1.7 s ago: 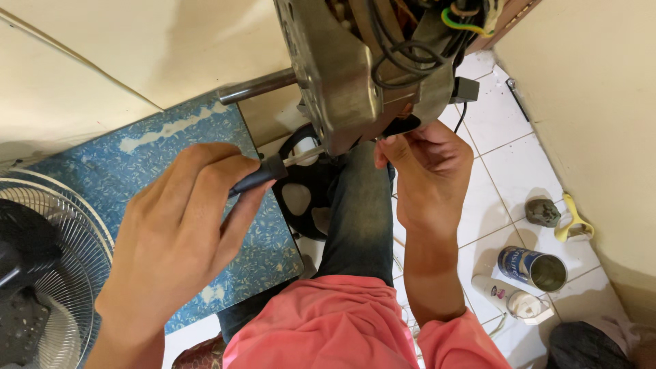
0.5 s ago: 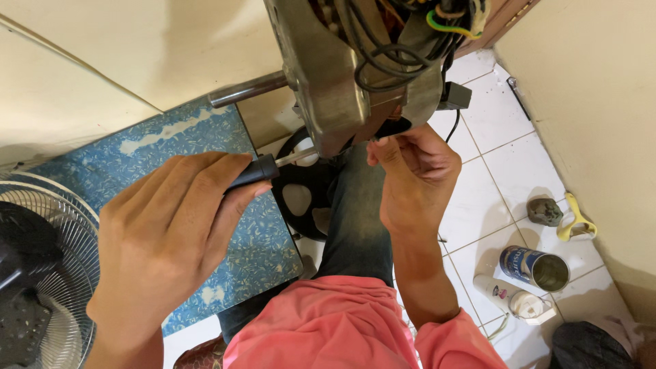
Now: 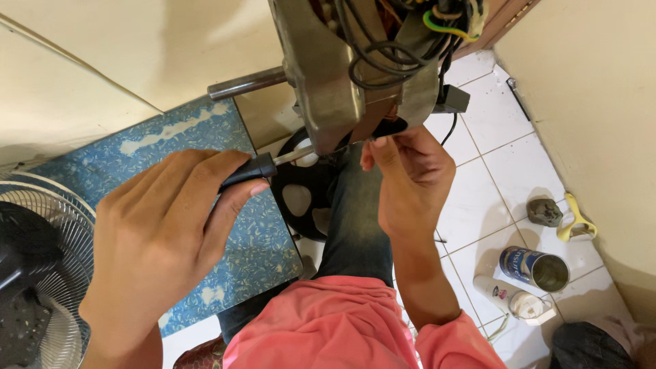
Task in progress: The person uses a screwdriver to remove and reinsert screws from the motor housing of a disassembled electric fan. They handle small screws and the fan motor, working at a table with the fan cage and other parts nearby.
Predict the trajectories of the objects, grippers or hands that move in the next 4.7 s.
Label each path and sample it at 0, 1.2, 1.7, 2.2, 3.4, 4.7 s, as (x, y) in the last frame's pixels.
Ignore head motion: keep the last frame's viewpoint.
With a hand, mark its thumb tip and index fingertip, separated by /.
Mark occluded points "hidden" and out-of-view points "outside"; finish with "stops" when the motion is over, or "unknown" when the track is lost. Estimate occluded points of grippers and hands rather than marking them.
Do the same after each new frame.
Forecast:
black-handled screwdriver: (262, 166) (267, 173) (266, 171) (272, 176) stops
left hand: (263, 186)/(235, 164) (271, 191)/(251, 164) (267, 192)/(244, 162) (265, 190)/(246, 164) (261, 194)/(240, 170) (265, 193)/(241, 170)
right hand: (379, 140)/(378, 136) (380, 140)/(382, 130) (382, 138)/(379, 130) (390, 137)/(390, 128) stops

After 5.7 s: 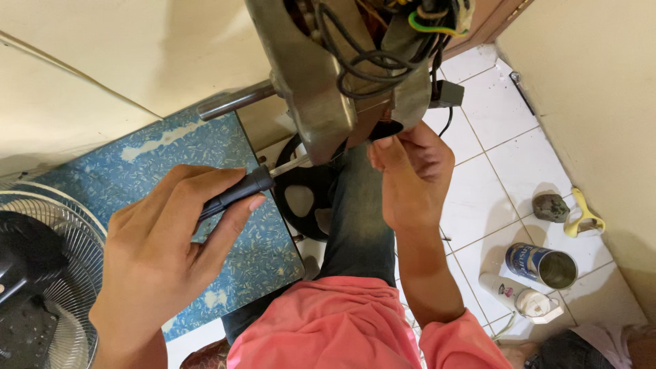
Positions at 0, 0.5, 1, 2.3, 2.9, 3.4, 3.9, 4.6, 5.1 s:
right hand: (385, 139)/(378, 137) (376, 142)/(378, 128) (371, 143)/(372, 130) (376, 140)/(372, 130) (375, 141)/(375, 127) (373, 138)/(373, 123) (376, 139)/(374, 134) (381, 142)/(376, 131) (376, 140)/(373, 133)

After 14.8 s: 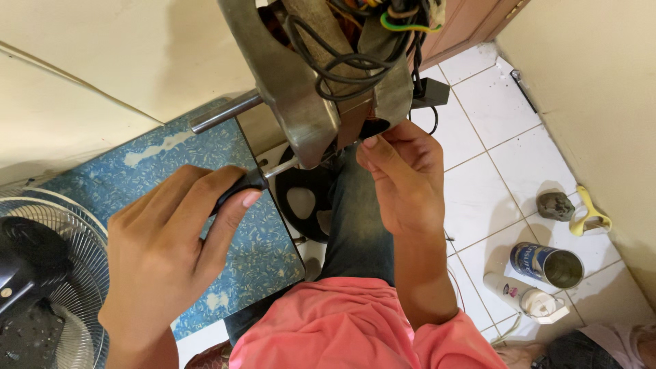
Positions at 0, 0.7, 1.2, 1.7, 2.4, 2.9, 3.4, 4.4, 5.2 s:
left hand: (256, 191)/(234, 180) (264, 199)/(227, 179) (264, 198)/(229, 180) (261, 197)/(233, 176) (265, 209)/(224, 170) (263, 199)/(230, 178) (263, 199)/(231, 178) (265, 200)/(233, 177) (261, 195)/(236, 180)

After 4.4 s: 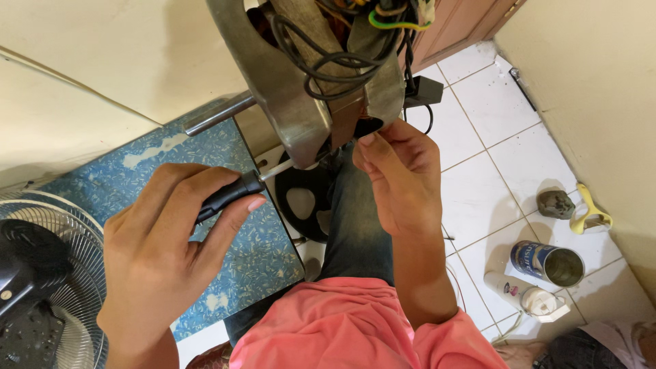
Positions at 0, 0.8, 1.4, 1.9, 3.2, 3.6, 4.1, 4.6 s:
black-handled screwdriver: (250, 182) (250, 181) (249, 183) (249, 184) (253, 207) (260, 227) (209, 257) (203, 282)
metal fan motor: (318, 69) (318, 69) (317, 70) (318, 71) (332, 66) stops
small metal nut: hidden hidden hidden hidden (356, 162) (339, 186) (285, 213) (245, 234)
left hand: (261, 200)/(228, 177) (256, 195)/(231, 180) (260, 197)/(220, 176) (261, 197)/(221, 178) (263, 219)/(232, 203) (269, 243)/(255, 208) (221, 264)/(204, 242) (214, 289)/(196, 269)
right hand: (366, 138)/(360, 134) (365, 137)/(359, 129) (365, 137)/(359, 131) (367, 139)/(361, 135) (371, 167)/(361, 158) (347, 189)/(342, 182) (296, 213)/(293, 204) (257, 237)/(248, 223)

